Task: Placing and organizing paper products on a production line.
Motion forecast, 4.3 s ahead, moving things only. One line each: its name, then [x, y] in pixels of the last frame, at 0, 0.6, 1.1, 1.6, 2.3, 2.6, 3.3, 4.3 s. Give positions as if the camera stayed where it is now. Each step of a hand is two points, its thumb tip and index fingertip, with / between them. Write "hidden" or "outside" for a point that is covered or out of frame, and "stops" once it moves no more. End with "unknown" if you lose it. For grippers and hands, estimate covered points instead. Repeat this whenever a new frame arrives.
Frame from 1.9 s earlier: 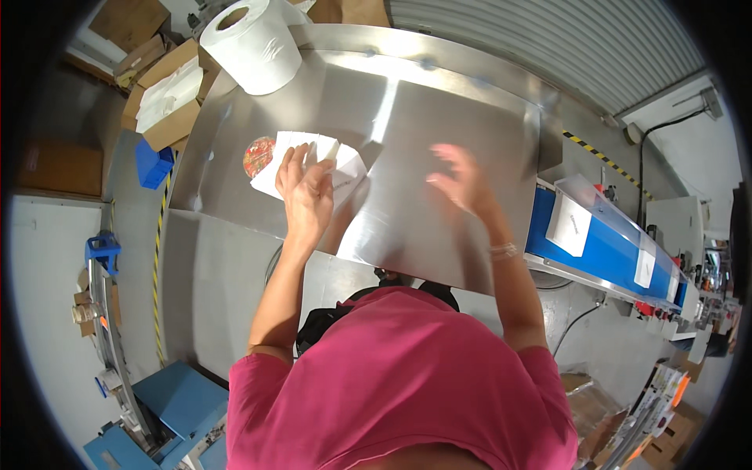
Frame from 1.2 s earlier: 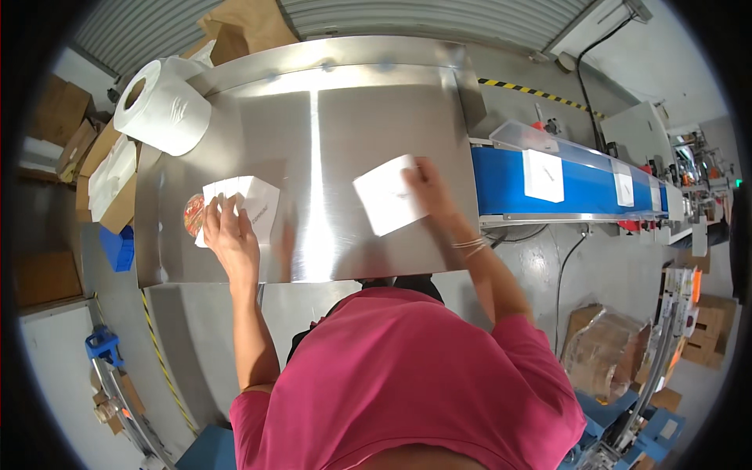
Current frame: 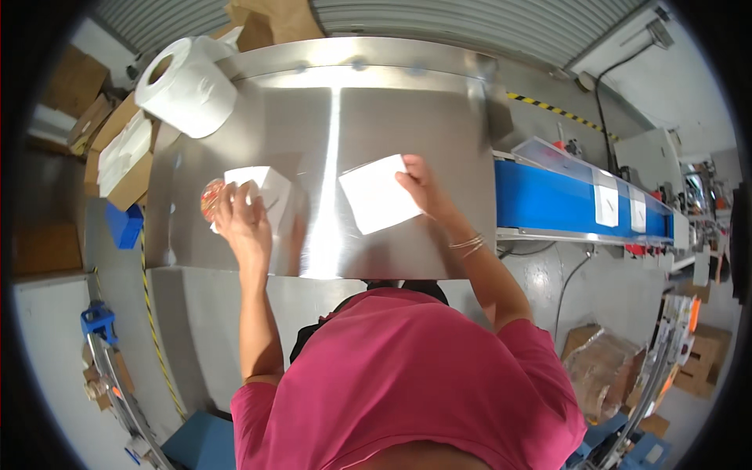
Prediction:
small white napkin stack: [381, 194] [550, 191] [681, 238] [681, 238] [681, 238] [681, 238] [681, 238] hidden
small white napkin stack: hidden hidden [276, 187] [486, 192] [607, 205] stops
small white napkin stack: hidden hidden hidden hidden hidden [474, 212] [581, 199] [631, 216]
small white napkin stack: [255, 197] [259, 194] [249, 189] [343, 192] [427, 208] [420, 199] [466, 210] [581, 197]
left hand: [256, 202]/[247, 183] [254, 205]/[253, 188] [266, 199]/[243, 184] [335, 202]/[322, 191] [438, 224]/[446, 206] [442, 225]/[448, 208] [463, 228]/[480, 220] [505, 213]/[511, 199]
right hand: [395, 177]/[398, 163] [511, 159]/[527, 142] [290, 192]/[279, 170] [488, 178]/[493, 175] [509, 204]/[516, 182] [465, 218]/[459, 195] [593, 190]/[605, 189] [602, 199]/[608, 201]

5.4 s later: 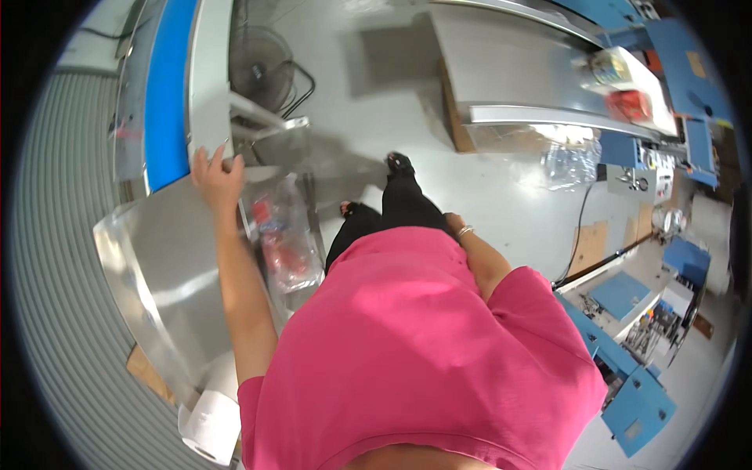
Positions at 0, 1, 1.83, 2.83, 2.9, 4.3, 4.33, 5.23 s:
left hand: [236, 158]/[222, 147] [507, 75]/[497, 47] [502, 79]/[490, 52] [551, 76]/[545, 57] [553, 75]/[547, 56] [602, 188]/[595, 185] [608, 191]/[601, 189] [608, 251]/[595, 234]
right hand: [441, 223]/[443, 226] [510, 240]/[507, 243] [625, 112]/[627, 111] [590, 102]/[590, 100] [591, 103]/[591, 100] [581, 272]/[578, 271] [582, 272]/[579, 271] [595, 258]/[592, 259]

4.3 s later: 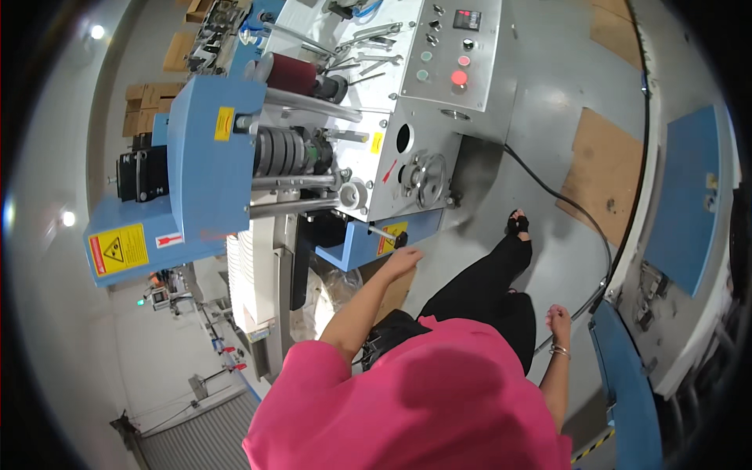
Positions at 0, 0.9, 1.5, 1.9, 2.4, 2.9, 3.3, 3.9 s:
left hand: [420, 256]/[418, 261] [518, 289]/[482, 292] [533, 298]/[499, 301] [534, 294]/[499, 296] [535, 221]/[527, 222] [478, 78]/[475, 77] outside/[341, 2] [277, 2]/[273, 6]
right hand: [552, 307]/[550, 307] [564, 257]/[563, 262] [567, 259]/[565, 261] [568, 255]/[566, 256] [588, 231]/[588, 235] [547, 120]/[547, 124] [482, 4]/[482, 7] outside

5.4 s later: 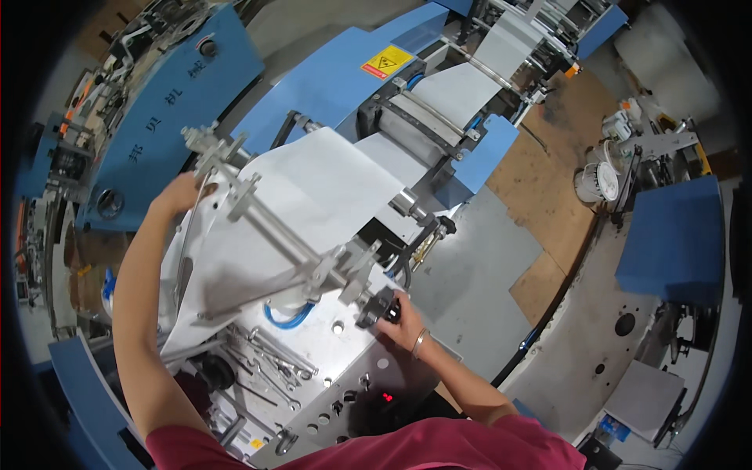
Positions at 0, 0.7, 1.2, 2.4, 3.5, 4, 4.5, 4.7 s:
black adjustment knob: [391, 310] [394, 269] [424, 244] [423, 250] [428, 246] [425, 239] [414, 256] [411, 265]
left hand: [219, 186]/[207, 190] [407, 450]/[401, 446] [420, 429]/[401, 433] [427, 432]/[407, 438] [428, 433]/[408, 438] [426, 432]/[407, 438] [406, 442]/[397, 443] [353, 448]/[350, 446]
right hand: [374, 320]/[391, 295] [379, 286]/[400, 258] [391, 270]/[415, 247] [401, 251]/[405, 257] [396, 257]/[411, 250] [413, 231]/[409, 254] [418, 249]/[410, 271] [413, 257]/[403, 276]

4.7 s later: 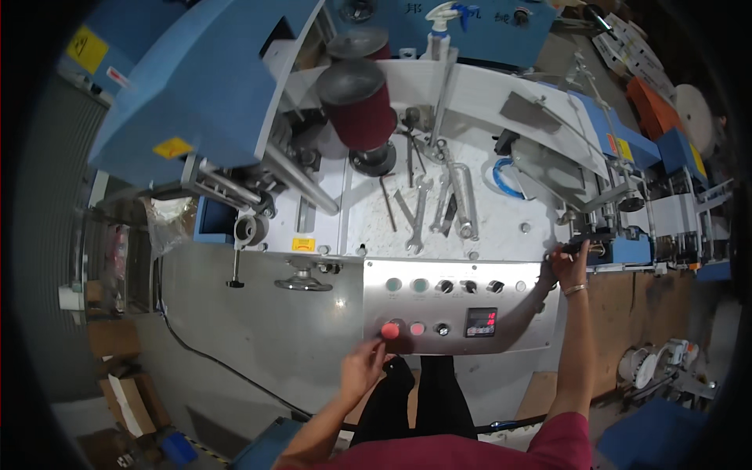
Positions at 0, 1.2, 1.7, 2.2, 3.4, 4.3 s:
black adjustment knob: [571, 249] [546, 261] [540, 262] [541, 261] [541, 256] hidden
left hand: [382, 350]/[379, 346] [532, 100]/[517, 97] [523, 96]/[520, 93] [524, 105]/[520, 100] [511, 68]/[510, 54] [257, 360]/[256, 356]
right hand: [587, 240]/[566, 249] [551, 253]/[540, 255] [552, 255]/[535, 253] [553, 256]/[535, 253] [558, 260]/[533, 257] [261, 313]/[269, 312]

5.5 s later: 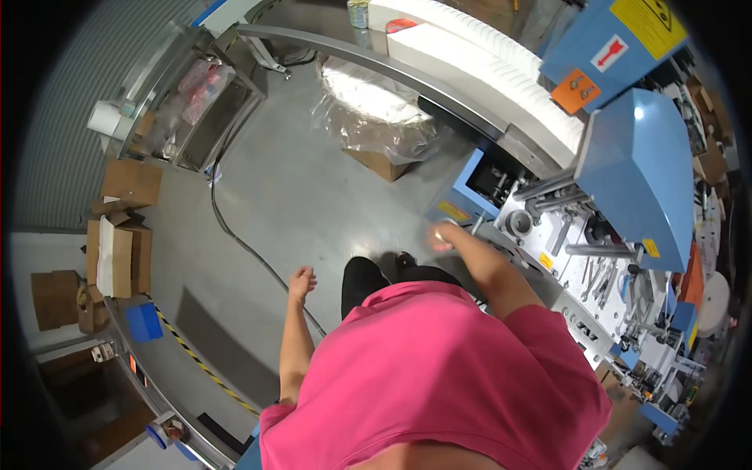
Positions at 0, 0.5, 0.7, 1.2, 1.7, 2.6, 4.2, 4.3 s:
gold-topped tin can: [358, 13] [358, 13] [358, 13] outside outside stops
red tin can: [401, 26] [401, 26] [401, 26] [401, 26] [414, 35] [399, 42] stops
long row of white folded napkins: [464, 26] [464, 26] [464, 26] [464, 26] [458, 29] [462, 39] [463, 51] [463, 51]
left hand: [310, 267]/[312, 271] [251, 251]/[251, 253] [236, 171]/[231, 167] [371, 3]/[372, 3] [404, 1]/[392, 11] [409, 11]/[411, 12] [405, 9]/[398, 17] [405, 9]/[399, 17]
right hand: [427, 246]/[435, 250] [380, 194]/[385, 197] [371, 184]/[374, 192] [357, 85]/[365, 82] [390, 38]/[396, 34] [433, 40]/[440, 29] [547, 78]/[551, 82] [547, 78]/[552, 83]

